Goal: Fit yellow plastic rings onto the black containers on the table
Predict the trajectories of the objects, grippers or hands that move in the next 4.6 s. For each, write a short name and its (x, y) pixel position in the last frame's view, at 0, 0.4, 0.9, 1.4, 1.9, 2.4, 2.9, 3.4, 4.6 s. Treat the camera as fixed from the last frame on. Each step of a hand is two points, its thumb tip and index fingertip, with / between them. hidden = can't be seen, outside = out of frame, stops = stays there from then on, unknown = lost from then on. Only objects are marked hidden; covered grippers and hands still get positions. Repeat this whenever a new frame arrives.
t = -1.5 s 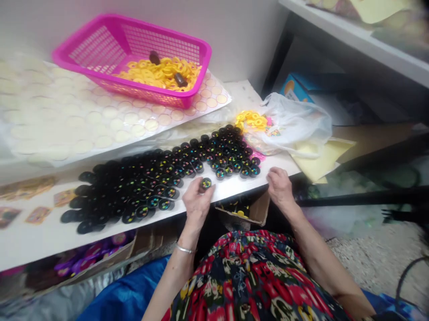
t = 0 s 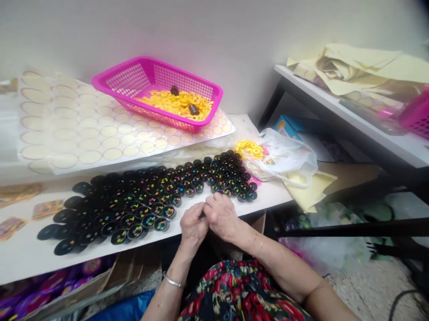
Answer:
black container with colored bits: (203, 213) (209, 211) (207, 209) (208, 208) (209, 211) (211, 213) (211, 210) (201, 205) (216, 226)
yellow plastic ring: hidden hidden hidden (258, 149) (209, 210) (211, 210) (211, 208) (202, 202) (217, 222)
left hand: (210, 211)/(211, 209) (214, 213)/(211, 208) (212, 212)/(208, 205) (216, 212)/(207, 200) (204, 215)/(207, 213) (209, 205)/(211, 208) (208, 203)/(211, 205) (198, 199)/(201, 198) (224, 230)/(221, 216)
right hand: (207, 210)/(207, 212) (226, 177)/(224, 180) (242, 150)/(244, 155) (256, 147)/(257, 146) (210, 215)/(206, 211) (211, 216)/(208, 209) (210, 213)/(207, 208) (203, 194)/(198, 205) (226, 211)/(218, 222)

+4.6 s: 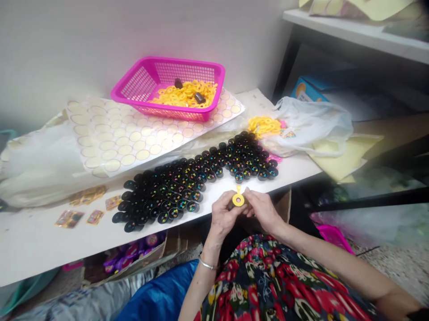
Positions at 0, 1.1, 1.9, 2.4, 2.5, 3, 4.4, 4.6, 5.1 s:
black container with colored bits: (237, 203) (260, 218) (267, 202) hidden hidden hidden hidden hidden hidden
yellow plastic ring: (238, 200) (265, 219) hidden hidden hidden hidden hidden hidden hidden
black container with colored bits: (263, 175) (263, 175) (263, 175) (262, 172) (262, 173) (262, 180) (226, 189) stops
yellow plastic ring: hidden hidden hidden hidden hidden (283, 121) (236, 188) stops
left hand: (245, 206)/(241, 194) (259, 221)/(265, 212) (259, 190)/(260, 186) (264, 176)/(259, 174) (264, 177)/(259, 174) (261, 183)/(259, 186) (227, 190)/(225, 190) stops
right hand: (244, 190)/(239, 200) (271, 222)/(250, 206) (269, 211)/(264, 197) (284, 129)/(282, 134) (278, 125)/(278, 130) (288, 121)/(286, 118) unknown

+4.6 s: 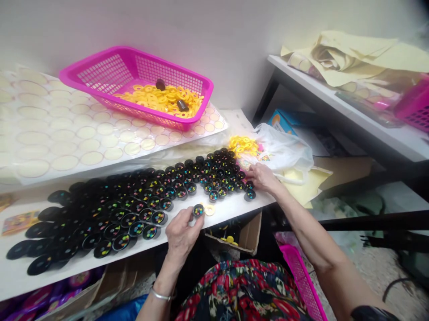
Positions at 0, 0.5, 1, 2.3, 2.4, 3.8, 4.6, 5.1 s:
right hand: (251, 179)/(248, 180) (249, 178)/(251, 180) (249, 178)/(251, 181) (201, 209)/(203, 215) (201, 209)/(202, 214) (258, 190)/(257, 191) (226, 210)/(229, 212) (228, 213)/(226, 212)

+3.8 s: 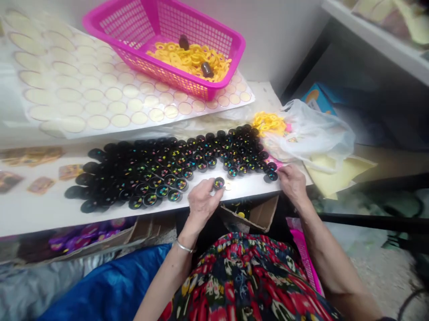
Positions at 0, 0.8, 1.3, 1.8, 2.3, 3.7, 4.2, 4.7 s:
yellow plastic ring: (228, 185) (228, 185) (228, 185) (228, 185) hidden (228, 186) (217, 185) (214, 184)
left hand: (221, 188)/(218, 186) (221, 188)/(217, 188) (221, 187)/(218, 188) (221, 188)/(218, 188) (218, 190)/(217, 190) (217, 192)/(215, 188) (207, 193)/(207, 185) (207, 182)/(210, 195)
right hand: (278, 171)/(276, 172) (246, 185)/(249, 187) (246, 189)/(243, 188) (242, 187)/(237, 190) (220, 183)/(220, 187) (226, 190)/(230, 188) (217, 190)/(220, 188) (213, 188)/(216, 190)

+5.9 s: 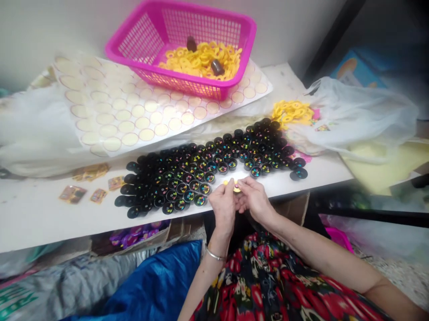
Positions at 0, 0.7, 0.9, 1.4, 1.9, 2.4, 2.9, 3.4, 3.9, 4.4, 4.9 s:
black container with colored bits: (237, 192) (258, 216) (263, 218) (268, 222) (277, 224) (273, 204) hidden hidden hidden hidden hidden
yellow plastic ring: (237, 188) (260, 213) (266, 216) (273, 222) (280, 224) (271, 201) hidden hidden hidden hidden hidden
black container with colored bits: (255, 172) (255, 172) (255, 172) (255, 172) (255, 172) (255, 172) (252, 171) (247, 177) (248, 178) (251, 185) (247, 186)
left hand: (233, 181)/(234, 196) (269, 220)/(267, 210) (270, 223)/(272, 217) (272, 226)/(277, 225) (276, 224)/(282, 225) (254, 182)/(252, 172) (257, 174)/(252, 172) (252, 179)/(248, 178) (252, 181)/(248, 177) (252, 188)/(251, 186) (249, 189)/(249, 190)
right hand: (237, 182)/(236, 187) (263, 193)/(258, 205) (272, 207)/(261, 210) (280, 235)/(266, 218) (282, 239)/(266, 213) (270, 207)/(271, 204) (322, 159)/(315, 158) (317, 161)/(310, 164) (320, 170)/(313, 174) (320, 169)/(316, 171) (253, 183)/(251, 190)

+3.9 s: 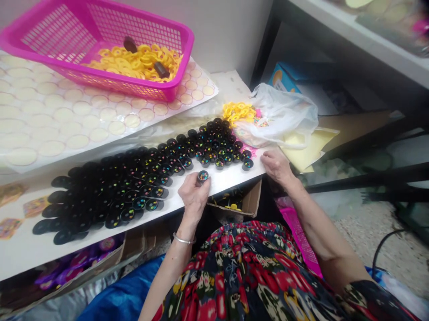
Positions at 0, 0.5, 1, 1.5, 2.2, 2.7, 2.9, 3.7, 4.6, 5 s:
yellow plastic ring: hidden hidden hidden hidden hidden hidden (246, 111) (200, 184) (203, 179) (201, 180)
left hand: (206, 179)/(203, 176) (206, 185)/(206, 183) (204, 187)/(205, 188) (204, 184)/(203, 185) (204, 184)/(204, 185) (204, 184)/(204, 184) (204, 184)/(203, 184) (194, 184)/(193, 183) (200, 178)/(202, 178) (198, 178)/(202, 179)
right hand: (263, 161)/(260, 165) (257, 159)/(256, 161) (204, 180)/(205, 187) (204, 179)/(204, 184) (242, 115)/(242, 114) (245, 118)/(243, 119) (252, 111)/(247, 110) (207, 190)/(200, 190) (204, 184)/(197, 180) (199, 186)/(198, 179)

